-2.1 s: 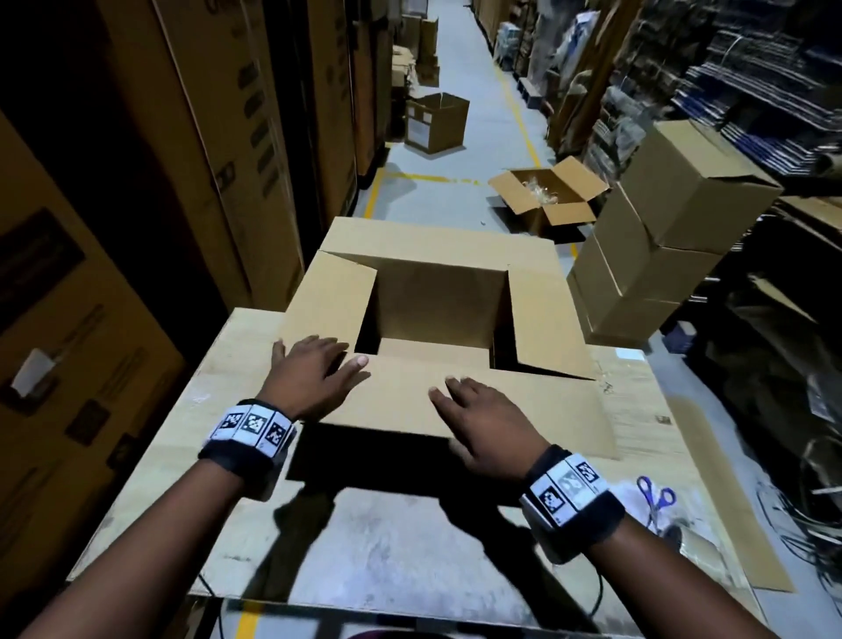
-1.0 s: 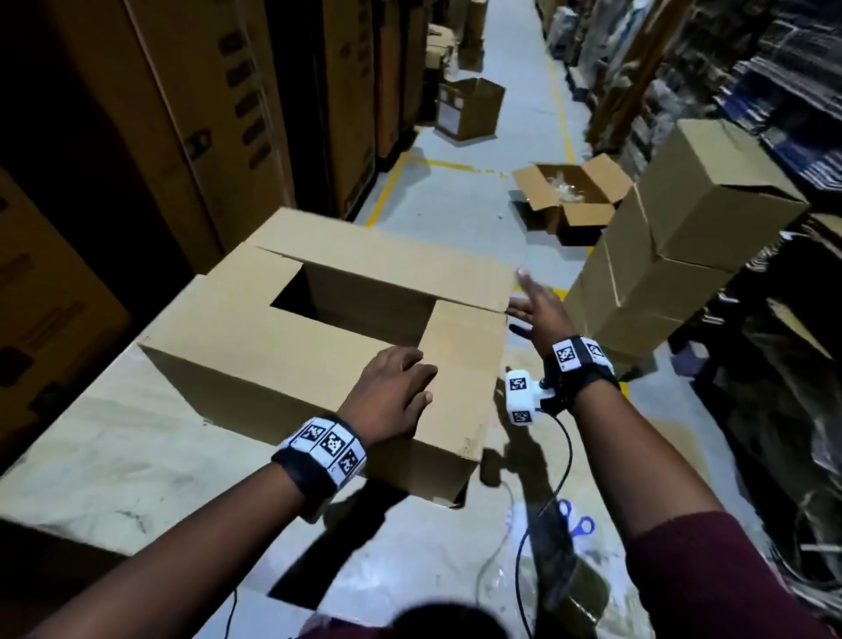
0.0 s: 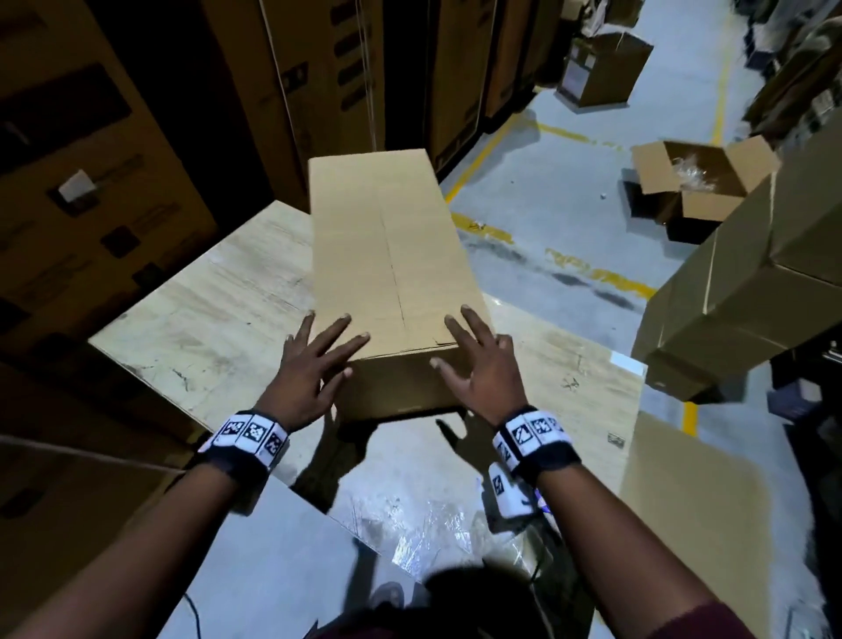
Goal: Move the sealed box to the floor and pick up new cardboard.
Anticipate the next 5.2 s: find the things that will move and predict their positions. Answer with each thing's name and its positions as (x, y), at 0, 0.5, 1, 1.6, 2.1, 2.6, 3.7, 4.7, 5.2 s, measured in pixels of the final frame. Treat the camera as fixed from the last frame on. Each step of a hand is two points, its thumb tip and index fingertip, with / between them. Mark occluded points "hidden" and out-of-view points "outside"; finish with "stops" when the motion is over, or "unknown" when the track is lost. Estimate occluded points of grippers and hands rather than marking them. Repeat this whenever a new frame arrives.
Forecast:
brown cardboard box: (392, 277) (435, 285) (733, 342) outside outside outside outside stops
foldable brown cardboard box: (695, 520) (695, 520) (695, 520) (695, 520) (695, 520) (695, 520) (695, 520) (685, 546) (646, 519)
left hand: (348, 368)/(365, 334) (403, 375)/(410, 333) (777, 400)/(804, 352) outside outside outside outside (624, 496)/(613, 492) (645, 493)/(650, 507)
right hand: (434, 360)/(446, 320) (466, 384)/(491, 328) (819, 424)/outside outside outside outside outside (627, 502)/(644, 504) (662, 513)/(659, 515)

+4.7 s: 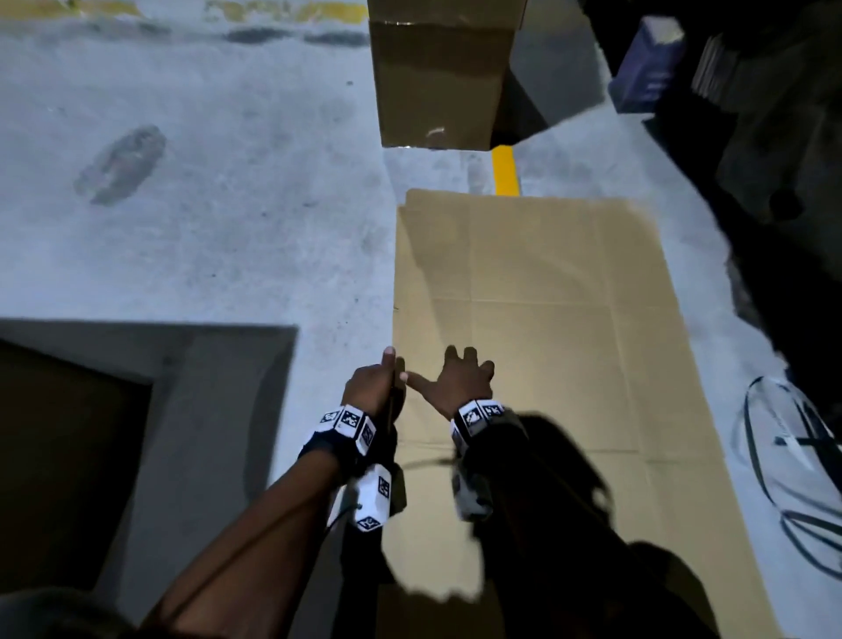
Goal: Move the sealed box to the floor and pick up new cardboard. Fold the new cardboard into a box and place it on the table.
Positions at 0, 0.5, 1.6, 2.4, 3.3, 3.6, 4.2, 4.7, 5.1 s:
foldable brown cardboard box: (546, 395) (449, 391) hidden hidden hidden hidden hidden hidden hidden
left hand: (397, 364)/(386, 365) (420, 337)/(448, 360) unknown
right hand: (403, 374)/(451, 356) (463, 362)/(460, 369) unknown

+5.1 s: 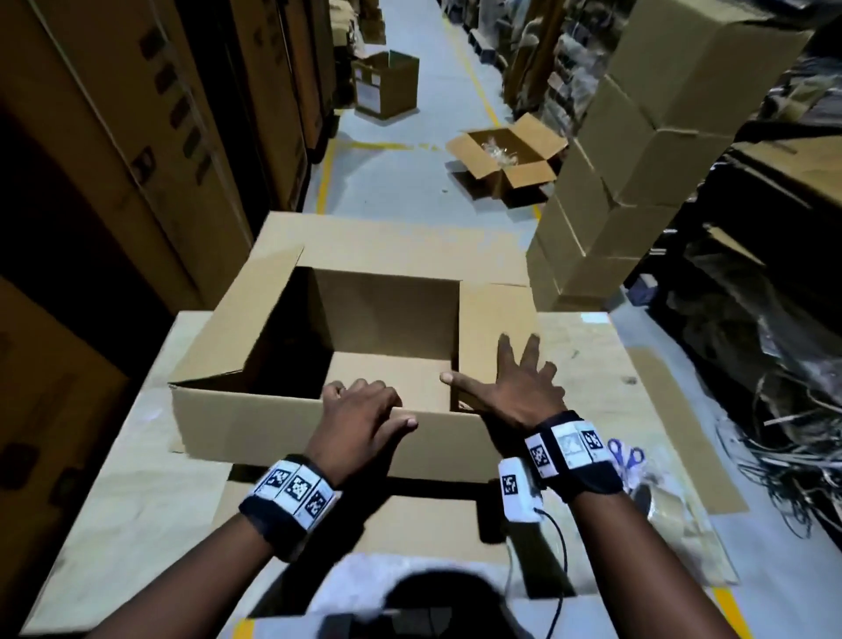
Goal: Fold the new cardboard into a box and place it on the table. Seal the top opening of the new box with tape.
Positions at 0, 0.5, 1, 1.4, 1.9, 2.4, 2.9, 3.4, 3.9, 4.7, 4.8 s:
foldable brown cardboard box: (368, 362) (355, 378) (365, 378) (360, 387) (350, 392) (364, 378) (380, 387) (373, 380) (338, 402) (355, 400) (355, 400)
left hand: (415, 420)/(394, 418) (317, 377)/(292, 332) (344, 545)/(359, 421) (333, 519)/(351, 419) (336, 395)/(327, 366) (421, 403)/(418, 364) (413, 383)/(411, 357) (469, 359)/(454, 287) (467, 376)/(446, 304) (652, 487)/(637, 498) (650, 485)/(641, 515)
right hand: (446, 380)/(506, 336) (457, 384)/(497, 341) (379, 537)/(373, 425) (411, 549)/(384, 429) (400, 405)/(415, 379) (471, 355)/(476, 318) (567, 250)/(529, 285) (500, 384)/(509, 341) (490, 380)/(502, 342) (654, 509)/(671, 507) (659, 510)/(678, 512)

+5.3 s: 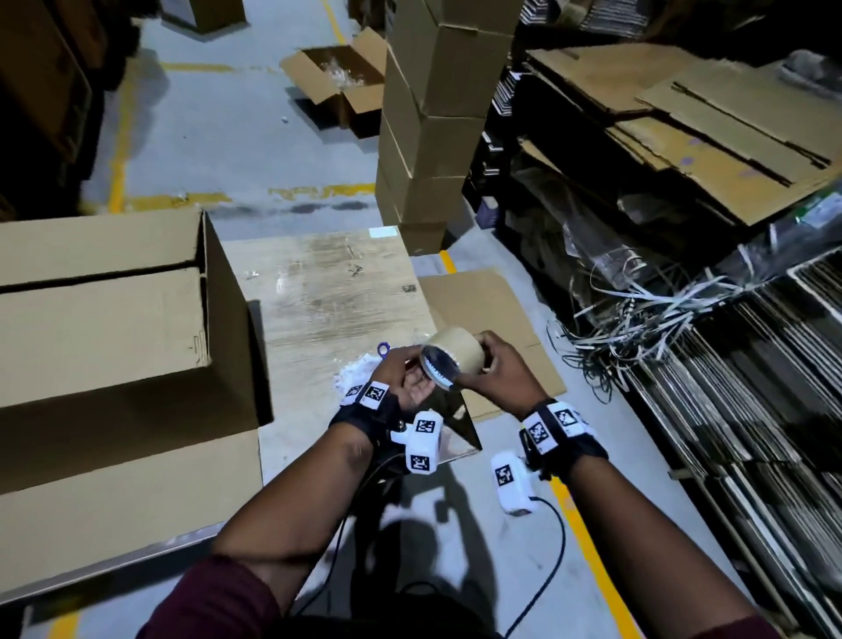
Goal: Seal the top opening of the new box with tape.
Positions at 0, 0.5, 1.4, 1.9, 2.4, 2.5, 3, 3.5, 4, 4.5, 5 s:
roll of clear packing tape: (451, 357) (367, 275) outside outside outside outside outside outside outside outside (145, 242)
left hand: (431, 351)/(434, 356) (296, 259)/(291, 268) outside outside outside outside outside outside outside outside outside
right hand: (444, 378)/(462, 353) (384, 310)/(387, 270) outside outside outside outside outside outside outside outside (112, 213)/(168, 214)

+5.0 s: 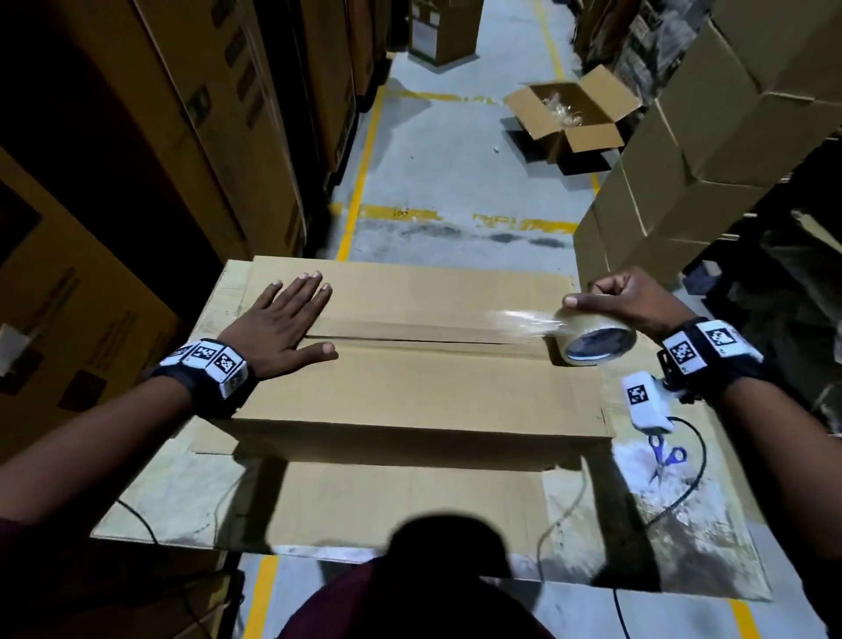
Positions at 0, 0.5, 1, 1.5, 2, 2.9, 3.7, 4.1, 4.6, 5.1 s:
roll of clear packing tape: (595, 337) (626, 350) (619, 363) (620, 367) (615, 365) (615, 360) (609, 391) (613, 393) (657, 369) (666, 365)
purple-handled scissors: (663, 458) (663, 458) (663, 458) (663, 458) hidden hidden hidden hidden (676, 455) (632, 405)
left hand: (333, 347)/(327, 287) (333, 348)/(327, 288) (333, 346)/(328, 288) (397, 376)/(380, 318) (540, 391)/(487, 333) (589, 342)/(555, 274) (589, 356)/(603, 336) (600, 379)/(586, 367) (629, 371)/(640, 360) (638, 362)/(647, 357)
right hand: (565, 302)/(609, 312) (573, 328)/(629, 333) (566, 333)/(600, 352) (568, 335)/(596, 351) (569, 336)/(593, 350) (616, 339)/(595, 344) (630, 418)/(630, 412) (675, 470)/(670, 463) (667, 466)/(660, 466) (623, 399)/(598, 397)

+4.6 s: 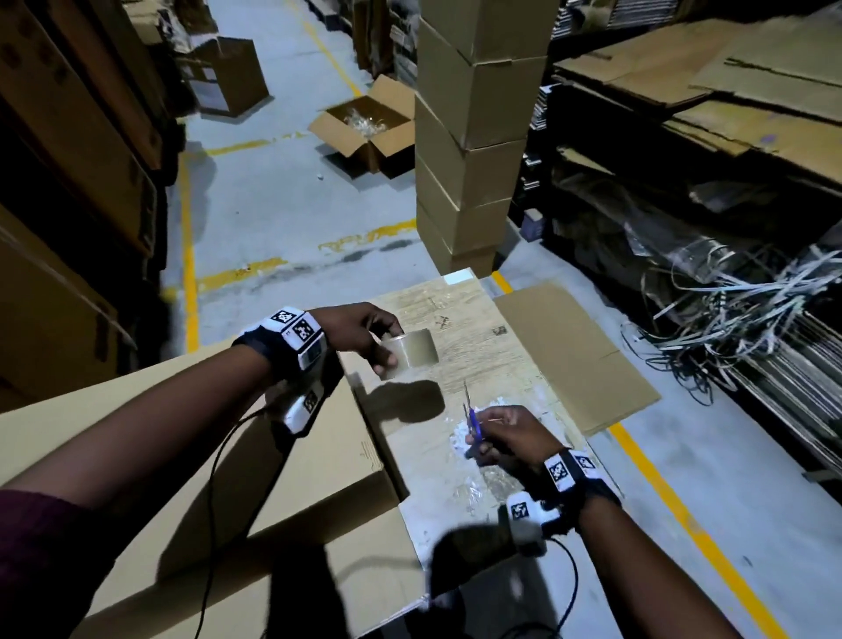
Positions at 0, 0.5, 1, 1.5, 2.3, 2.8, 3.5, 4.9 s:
roll of clear packing tape: (409, 353) (415, 345) (416, 339) (414, 312) (333, 304) (336, 305) (356, 354) (347, 355)
purple-handled scissors: (472, 419) (383, 404) (388, 397) (447, 414) (454, 416) (459, 418) (459, 418) hidden
left hand: (390, 365)/(396, 350) (391, 354)/(404, 344) (394, 351)/(403, 339) (391, 330)/(400, 317) (323, 333)/(325, 312) (329, 336)/(328, 313) (318, 341)/(349, 328) (320, 290)/(315, 295)
right hand: (473, 432)/(472, 433) (382, 399)/(372, 404) (394, 405)/(383, 398) (453, 422)/(467, 417) (328, 367)/(343, 378) (368, 394)/(364, 399) (375, 393)/(379, 335) (330, 327)/(344, 354)

